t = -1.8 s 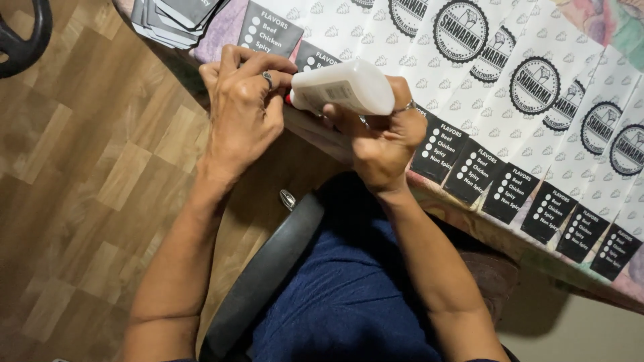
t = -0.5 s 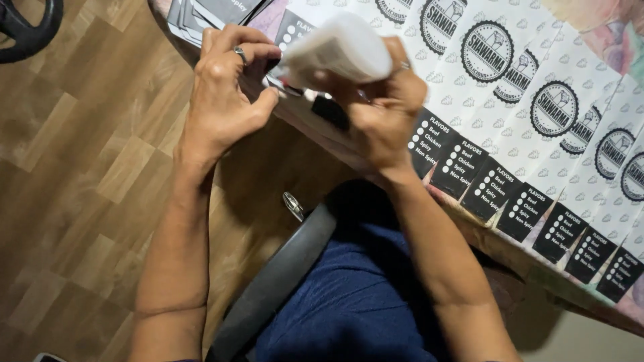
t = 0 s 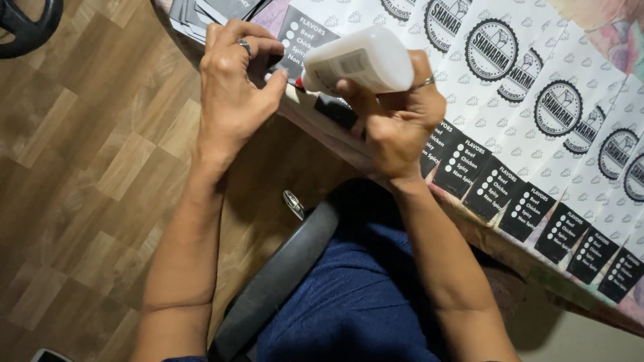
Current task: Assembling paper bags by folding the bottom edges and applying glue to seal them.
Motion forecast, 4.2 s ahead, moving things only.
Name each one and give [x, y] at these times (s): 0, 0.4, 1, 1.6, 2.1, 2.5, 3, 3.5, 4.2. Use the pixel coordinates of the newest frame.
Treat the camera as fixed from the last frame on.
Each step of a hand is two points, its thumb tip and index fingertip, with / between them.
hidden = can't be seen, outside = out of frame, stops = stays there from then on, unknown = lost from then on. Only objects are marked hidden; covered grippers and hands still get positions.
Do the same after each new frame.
white glue bottle with red cap: [354, 63] [332, 51] [600, 165] outside outside stops
shawarma paper bag: [637, 241] [637, 241] [637, 241] [637, 241] outside outside outside outside outside
shawarma paper bag: [627, 201] [627, 201] [627, 201] [627, 201] [627, 201] [627, 201] [627, 201] [627, 201] outside
shawarma paper bag: [320, 12] [317, 6] [362, 40] stops
left hand: [280, 67]/[281, 52] [248, 66]/[279, 55] [264, 73]/[276, 52] [616, 262]/[643, 264] [616, 289]/[634, 285] [616, 285]/[612, 281] [606, 279]/[612, 279] [610, 283]/[619, 275] [600, 270]/[611, 265]
right hand: [344, 81]/[371, 67] [322, 74]/[342, 68] [638, 180]/[638, 162] outside [632, 298]/outside [639, 297]/[643, 297] [643, 289]/outside outside [611, 279]/[629, 274]

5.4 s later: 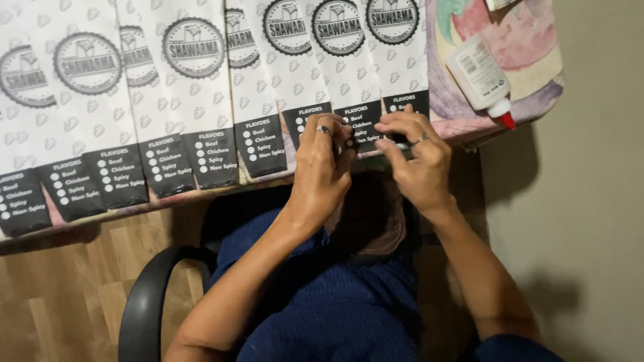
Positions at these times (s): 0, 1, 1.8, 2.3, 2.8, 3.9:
shawarma paper bag: [249, 67] [249, 67] [249, 67] [249, 67] [239, 70] [238, 78]
left hand: [348, 152]/[345, 143] [302, 164]/[300, 158] [302, 160]/[292, 159] [313, 155]/[294, 149] [253, 177]/[244, 166] [245, 171]/[234, 179]
right hand: [371, 138]/[378, 129] [325, 162]/[322, 152] [317, 151]/[324, 141] [319, 151]/[323, 136] [287, 166]/[276, 159] [259, 166]/[269, 168]

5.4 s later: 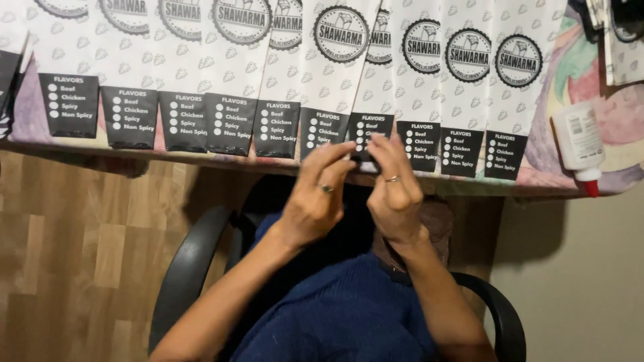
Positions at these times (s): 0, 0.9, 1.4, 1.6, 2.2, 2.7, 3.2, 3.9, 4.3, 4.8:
brown cloth: [428, 233] [428, 233] [428, 233] [428, 233] [428, 233] [428, 233] [419, 233] [424, 236] [424, 232] [415, 236]
left hand: [340, 167]/[349, 159] [315, 157]/[309, 154] [316, 148]/[306, 152] [313, 149]/[309, 144] [319, 146]/[306, 134] [314, 158]/[327, 144] [412, 231]/[402, 215] [406, 237]/[417, 200] [411, 228]/[400, 224] [416, 218]/[397, 216]
right hand: [390, 161]/[368, 145] [332, 159]/[336, 159] [333, 151]/[340, 156] [332, 150]/[338, 146] [334, 151]/[336, 145] [396, 180]/[402, 171] [412, 226]/[434, 234] [424, 248]/[441, 227] [432, 234]/[436, 238] [438, 223]/[438, 232]

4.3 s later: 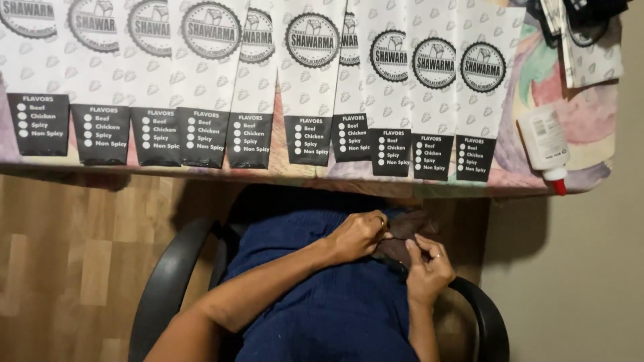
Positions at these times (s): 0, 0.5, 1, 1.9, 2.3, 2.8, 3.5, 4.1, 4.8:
brown cloth: [402, 236] [395, 241] [393, 248] [397, 238] stops
shawarma paper bag: [256, 65] [256, 65] [256, 65] [252, 66] [258, 72] [259, 75] [256, 73] [247, 75] [238, 75]
left hand: [390, 233]/[380, 230] [396, 223]/[378, 222] [382, 234]/[371, 229] [226, 169]/[218, 153] [230, 169]/[225, 162] [232, 160]/[227, 163] [231, 157]/[225, 149] [222, 169]/[219, 162] [185, 172]/[180, 167]
right hand: [411, 239]/[415, 242] [418, 227]/[418, 236] [414, 235]/[422, 229] [238, 175]/[234, 152] [246, 172]/[244, 162] [250, 161]/[255, 165] [251, 157]/[246, 144] [255, 159]/[249, 143] [205, 173]/[206, 168]

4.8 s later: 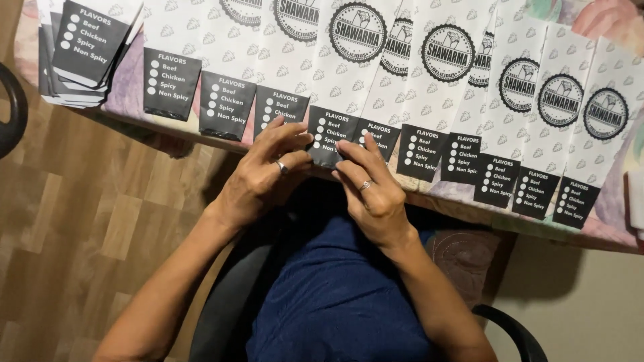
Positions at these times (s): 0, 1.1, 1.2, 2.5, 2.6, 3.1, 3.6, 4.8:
left hand: [311, 163]/[309, 157] [310, 145]/[304, 138] [328, 153]/[305, 137] [257, 148]/[262, 139] [256, 148]/[262, 142] [263, 137]/[257, 141] [259, 132]/[253, 121] [210, 133]/[201, 119]
right hand: [332, 168]/[335, 163] [334, 155]/[335, 141] [334, 155]/[334, 141] [283, 158]/[285, 143] [284, 158]/[287, 147] [288, 144]/[294, 151] [285, 141]/[286, 130] [233, 142]/[235, 127]

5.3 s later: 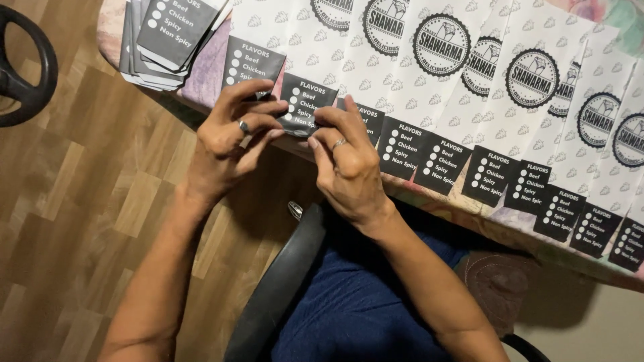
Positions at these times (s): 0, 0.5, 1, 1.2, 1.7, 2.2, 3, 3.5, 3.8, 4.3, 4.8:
shawarma paper bag: [265, 20] [265, 20] [265, 20] [265, 20] [262, 20] [261, 24] [260, 27] [258, 28] [259, 31] [270, 21] [327, 16]
left hand: [283, 126]/[280, 127] [284, 121]/[274, 109] [296, 115]/[270, 102] [274, 108]/[270, 102] [223, 109]/[217, 88] [220, 107]/[217, 104] [221, 95]/[212, 89] [204, 97]/[205, 75] [225, 94]/[183, 72] [210, 93]/[193, 67] [290, 127]/[286, 99]
right hand: [309, 135]/[314, 140] [295, 131]/[306, 118] [310, 137]/[311, 118] [309, 136]/[311, 117] [252, 124]/[253, 103] [257, 115]/[259, 118] [263, 105]/[267, 113] [263, 113]/[262, 101] [263, 113]/[262, 99] [263, 114]/[266, 100] [426, 223]/[442, 202]

